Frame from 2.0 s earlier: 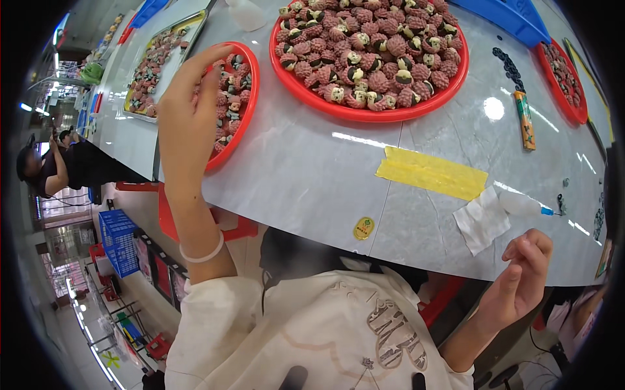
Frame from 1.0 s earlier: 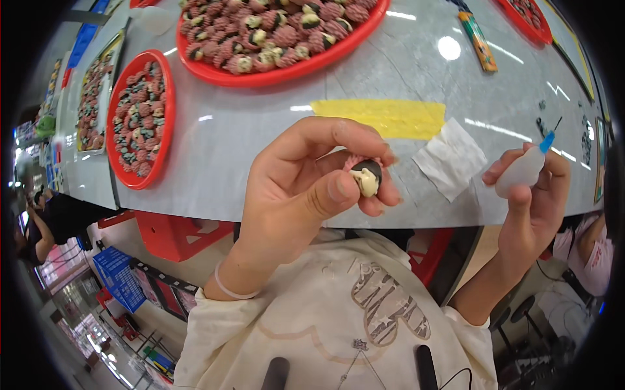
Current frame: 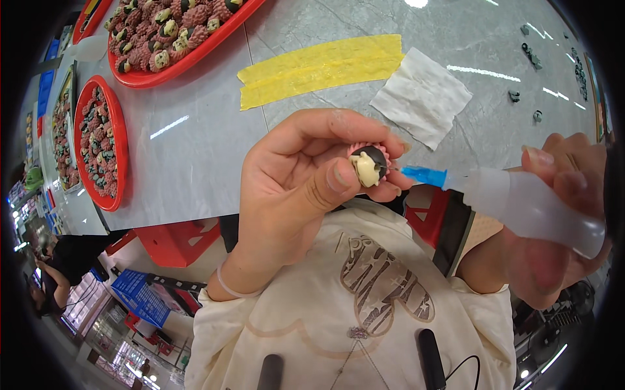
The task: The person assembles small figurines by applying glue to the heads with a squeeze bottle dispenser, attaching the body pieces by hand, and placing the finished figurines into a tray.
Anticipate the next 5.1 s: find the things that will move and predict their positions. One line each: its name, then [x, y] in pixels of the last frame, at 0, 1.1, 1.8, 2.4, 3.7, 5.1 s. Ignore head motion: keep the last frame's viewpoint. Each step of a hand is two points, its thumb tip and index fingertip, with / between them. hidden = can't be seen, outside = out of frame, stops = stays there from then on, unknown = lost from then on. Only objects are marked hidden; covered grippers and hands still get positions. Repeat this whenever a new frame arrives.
squeeze glue bottle with blue needle tip: [527, 205] [493, 75] stops
figurine head with pink cap: [368, 165] [357, 161] [409, 186] [406, 181] [398, 185] [377, 160]
small blue-gray figurine body: [537, 116] [540, 114] [521, 160] [515, 161] [424, 187] [379, 174]
left hand: [352, 175]/[370, 120] [335, 158]/[347, 123] [408, 191]/[402, 151] [395, 185]/[407, 136] [393, 214]/[377, 163] [377, 184]/[383, 118]
right hand: [556, 205]/[553, 122] [540, 122]/[546, 108] [548, 163]/[522, 137] [547, 161]/[508, 132] [422, 195]/[447, 189] [389, 206]/[407, 175]

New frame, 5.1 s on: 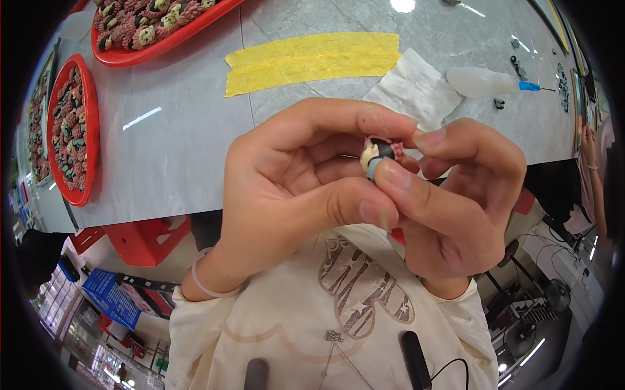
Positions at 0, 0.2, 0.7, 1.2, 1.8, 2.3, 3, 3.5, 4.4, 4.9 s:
squeeze glue bottle with blue needle tip: [483, 82] [483, 82] [483, 82] [483, 82] [538, 148] [534, 161] [508, 65] [475, 44] stops
figurine head with pink cap: [379, 154] [341, 139] hidden hidden hidden hidden hidden hidden hidden hidden
small blue-gray figurine body: [377, 170] [323, 161] hidden hidden hidden hidden hidden hidden hidden hidden
figurine head with pink cap: hidden hidden hidden hidden [319, 127] [372, 156] [381, 152] [341, 135] [404, 175] [399, 190]
small blue-gray figurine body: [499, 103] [499, 103] [499, 103] [499, 103] [499, 103] [499, 103] [495, 101] [492, 100] [461, 186] [425, 189]
left hand: [389, 179]/[380, 113] [311, 191]/[353, 89] unknown
right hand: [384, 203]/[410, 171] [460, 207]/[478, 133] [549, 152]/[550, 127] [536, 119]/[539, 99] [540, 178]/[540, 111] [564, 224]/[540, 116] [500, 84]/[525, 62] [499, 112]/[501, 98] [474, 205]/[484, 158] [433, 183]/[453, 190]

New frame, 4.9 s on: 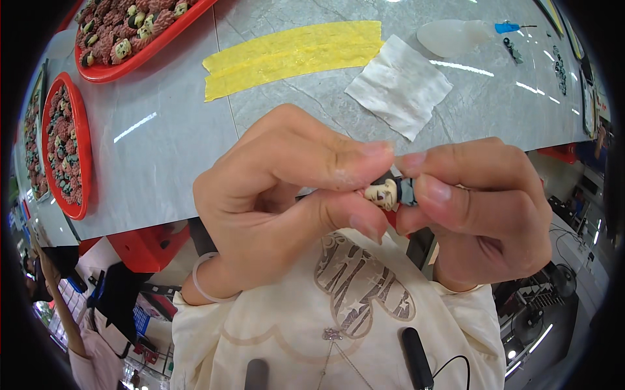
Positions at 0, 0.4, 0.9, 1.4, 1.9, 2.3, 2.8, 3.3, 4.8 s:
squeeze glue bottle with blue needle tip: [457, 37] [457, 37] [457, 37] [503, 65] [529, 136] [514, 185] [445, 48] [449, 53] [449, 53]
figurine head with pink cap: [381, 192] [47, 125] hidden hidden hidden hidden hidden hidden hidden
small blue-gray figurine body: [407, 191] [73, 119] hidden hidden hidden hidden hidden hidden hidden
figurine head with pink cap: hidden hidden hidden [224, 84] [353, 144] [348, 134] [339, 132] [325, 125] [345, 147]
small blue-gray figurine body: hidden hidden hidden hidden hidden hidden [524, 48] [543, 71] [366, 157]
left hand: [379, 248]/[357, 163] [74, 130]/[78, 84] outside [228, 164]/[233, 60] [350, 164]/[344, 94] [338, 147]/[346, 93] [330, 144]/[319, 105] [316, 135]/[308, 96] [385, 184]/[352, 123]
right hand: [419, 182]/[438, 190] [484, 213]/[488, 153] [534, 102]/[531, 82] [497, 86]/[488, 42] [563, 188]/[530, 95] [562, 176]/[545, 104] [454, 66]/[484, 39] [545, 76]/[544, 60] [388, 190]/[409, 175]

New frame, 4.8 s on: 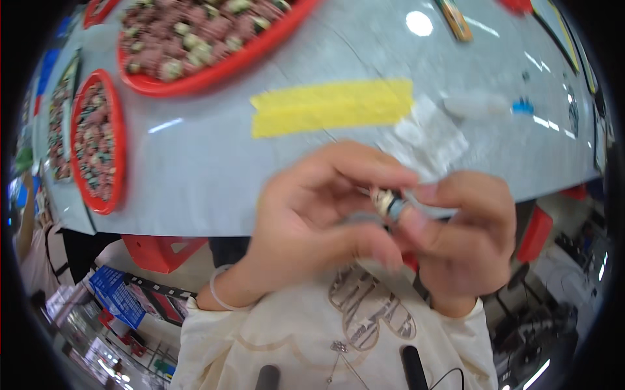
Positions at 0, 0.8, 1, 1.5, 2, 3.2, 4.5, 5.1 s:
squeeze glue bottle with blue needle tip: [478, 105] [478, 105] [475, 109] [547, 194] [519, 219] [484, 113] stops
figurine head with pink cap: hidden hidden outside [351, 180] [383, 209] [375, 189] [347, 197] [347, 194]
left hand: [409, 233]/[390, 179] outside [216, 9]/outside [335, 192]/[351, 138] [371, 231]/[383, 165] [368, 202]/[356, 161] [336, 213]/[332, 166] [336, 206]/[332, 164]
right hand: [409, 235]/[428, 226] [521, 130]/[526, 106] [480, 117]/[487, 85] [549, 227]/[551, 150] [542, 255]/[533, 167] [537, 117]/[540, 104] [533, 112]/[534, 104] [520, 146]/[521, 132]

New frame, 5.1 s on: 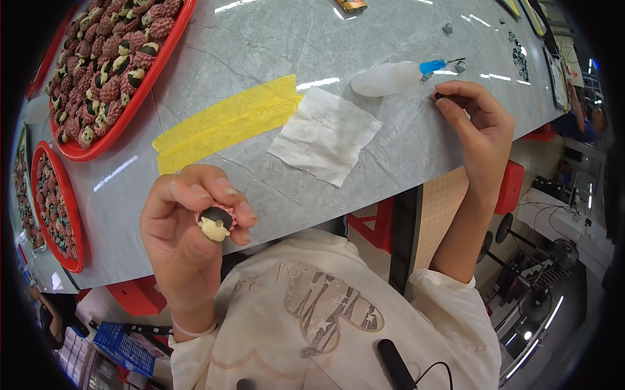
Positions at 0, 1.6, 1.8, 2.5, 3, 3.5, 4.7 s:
figurine head with pink cap: [216, 222] [215, 213] [214, 214] [219, 222] [222, 222] [220, 217] [235, 279]
small blue-gray figurine body: hidden [420, 71] [420, 71] [429, 81] hidden hidden [302, 276]
left hand: [194, 240]/[205, 194] [199, 229]/[203, 186] [199, 230]/[200, 187] [206, 241]/[205, 195] [209, 242]/[208, 195] [207, 234]/[208, 191] [214, 308]/[224, 218]
right hand: [449, 103]/[446, 88] [448, 102]/[452, 94] [448, 96]/[450, 87] [442, 99]/[444, 88] [446, 82]/[454, 77] [439, 78]/[449, 78] [308, 304]/[311, 254]

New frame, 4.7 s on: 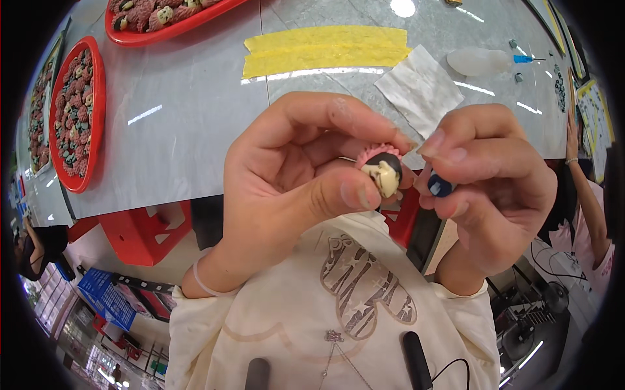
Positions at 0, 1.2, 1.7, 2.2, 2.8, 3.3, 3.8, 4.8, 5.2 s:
squeeze glue bottle with blue needle tip: [480, 62] [480, 62] [480, 62] [480, 62] [480, 62] [480, 62] [517, 14] [541, 124] [524, 130]
figurine head with pink cap: [381, 170] [212, 87] hidden hidden hidden hidden hidden hidden hidden
small blue-gray figurine body: [440, 184] [246, 84] hidden hidden hidden hidden hidden hidden hidden
figurine head with pink cap: hidden hidden hidden hidden hidden hidden [248, 11] [384, 134] [395, 150]
left hand: [371, 191]/[359, 109] [232, 111]/[221, 50] [73, 118]/[61, 98] [75, 108]/[65, 92] unknown
right hand: [446, 216]/[453, 161] [413, 169]/[437, 120] [447, 124]/[440, 110] [436, 124]/[429, 113] [473, 147]/[472, 137] [488, 130]/[484, 122] [480, 65]/[479, 40] [553, 164]/[519, 102] [562, 176]/[527, 110]

